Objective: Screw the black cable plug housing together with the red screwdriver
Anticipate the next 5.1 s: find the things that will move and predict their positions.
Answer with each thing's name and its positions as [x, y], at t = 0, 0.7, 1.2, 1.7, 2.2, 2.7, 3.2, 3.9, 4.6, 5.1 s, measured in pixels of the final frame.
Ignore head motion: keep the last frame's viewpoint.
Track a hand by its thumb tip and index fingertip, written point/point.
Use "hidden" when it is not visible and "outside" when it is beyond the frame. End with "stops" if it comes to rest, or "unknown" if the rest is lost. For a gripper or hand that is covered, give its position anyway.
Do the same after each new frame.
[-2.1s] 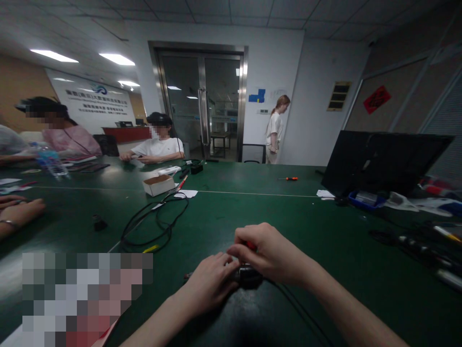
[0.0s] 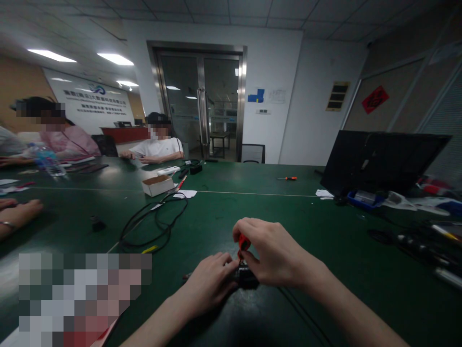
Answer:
red-handled screwdriver: [243, 244] [246, 240] [240, 232] [240, 227] [245, 228] [241, 227] [244, 229] [246, 228] stops
left hand: [233, 284]/[240, 272] [232, 287]/[241, 270] [234, 283]/[241, 265] [233, 281]/[241, 264] [234, 281]/[240, 264] [233, 280]/[240, 264] [233, 281]/[241, 265] [233, 281]/[240, 266] [234, 281]/[240, 265] [233, 281]/[239, 261]
right hand: [248, 253]/[236, 245] [231, 242]/[241, 236] [238, 241]/[236, 223] [236, 226]/[233, 207] [238, 221]/[240, 214] [243, 218]/[237, 207] [239, 220]/[244, 208] [239, 218]/[247, 208] [242, 217]/[246, 205] [245, 229]/[240, 231]

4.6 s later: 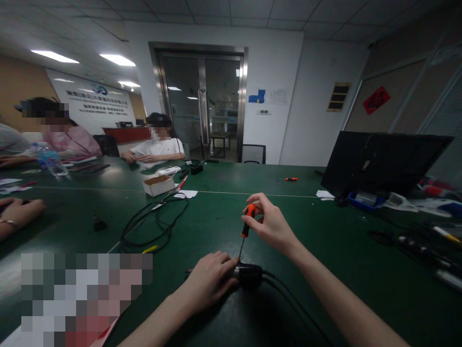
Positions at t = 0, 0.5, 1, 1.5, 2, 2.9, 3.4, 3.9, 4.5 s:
red-handled screwdriver: [246, 227] [249, 227] hidden hidden hidden hidden hidden hidden [267, 268]
black and silver cylindrical housing with cable: [227, 275] [228, 273] [228, 274] [228, 272] [229, 275] hidden hidden [417, 318] [428, 323]
left hand: [234, 281]/[240, 265] [234, 281]/[240, 261] [232, 282]/[234, 273] [234, 284]/[236, 268] [233, 289]/[236, 271] [238, 280]/[245, 264] [233, 270]/[240, 259] [236, 265]/[238, 260] [239, 262]/[241, 265]
right hand: [242, 217]/[246, 205] [245, 230]/[240, 231] [241, 261]/[238, 265] [242, 253]/[239, 256] [246, 250]/[240, 252] unknown

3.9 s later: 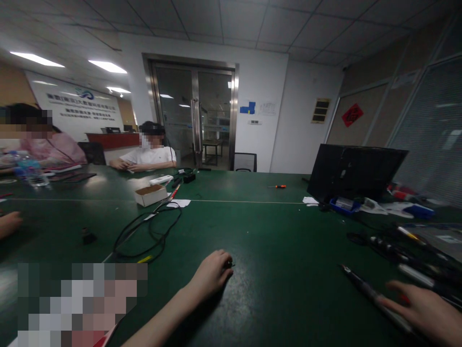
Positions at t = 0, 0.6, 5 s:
left hand: [230, 271]/[232, 267] [232, 268]/[235, 271] [248, 278]/[247, 282]
right hand: [380, 293]/[385, 297] [253, 278]/[250, 269] unknown

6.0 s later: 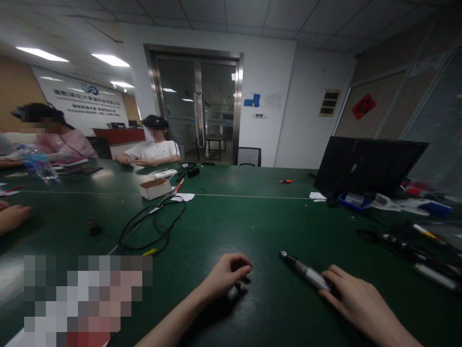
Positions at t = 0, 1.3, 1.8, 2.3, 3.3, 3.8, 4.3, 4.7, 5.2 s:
red-handled screwdriver: hidden hidden hidden [246, 229] [243, 235] [242, 236] [240, 238] [239, 238] [237, 242]
black and silver cylindrical housing with cable: [313, 277] [225, 270] [225, 270] [224, 271] [222, 273] stops
right hand: [325, 290]/[319, 284] [248, 287]/[244, 268] [246, 265]/[238, 244] [239, 238]/[240, 224] [237, 244]/[237, 232] [237, 245]/[237, 233] [236, 247]/[235, 234] [234, 247]/[233, 235] [234, 250]/[229, 239]

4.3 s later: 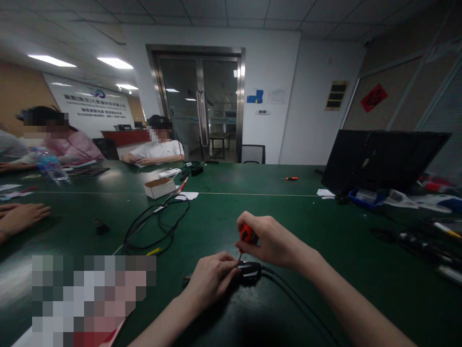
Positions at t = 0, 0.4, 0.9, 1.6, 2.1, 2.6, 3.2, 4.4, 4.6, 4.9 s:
red-handled screwdriver: [245, 237] [244, 238] [242, 242] [240, 245] [239, 244] stops
left hand: [237, 268]/[242, 273] [238, 268]/[241, 275] [237, 269]/[238, 280] [236, 278]/[239, 277] [235, 277]/[240, 273] [234, 282]/[240, 273] stops
right hand: [241, 247]/[240, 234] [239, 247]/[237, 234] [238, 250]/[234, 239] [237, 253]/[232, 242] [235, 251]/[231, 240] [241, 246]/[229, 231] [242, 248]/[232, 236] [234, 251]/[233, 237] [239, 251]/[232, 238] [241, 247]/[229, 233]

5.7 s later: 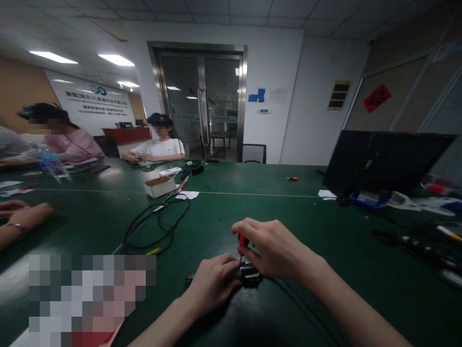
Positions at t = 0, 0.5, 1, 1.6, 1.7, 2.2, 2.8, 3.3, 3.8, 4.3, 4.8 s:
left hand: [234, 283]/[239, 276] [236, 282]/[242, 276] [236, 281]/[242, 275] [234, 283]/[240, 271] [233, 284]/[240, 270] [229, 284]/[241, 273] [229, 284]/[240, 272] [230, 285]/[241, 276] [228, 285]/[241, 274] [230, 284]/[241, 275] [239, 272]/[239, 280]
right hand: [241, 247]/[233, 237] [243, 251]/[234, 242] [238, 252]/[240, 246] [239, 250]/[238, 241] [237, 251]/[240, 242] [239, 249]/[237, 239] [245, 247]/[237, 237] [247, 252]/[235, 242] [239, 252]/[235, 241] [243, 251]/[232, 239] [242, 256]/[229, 245]

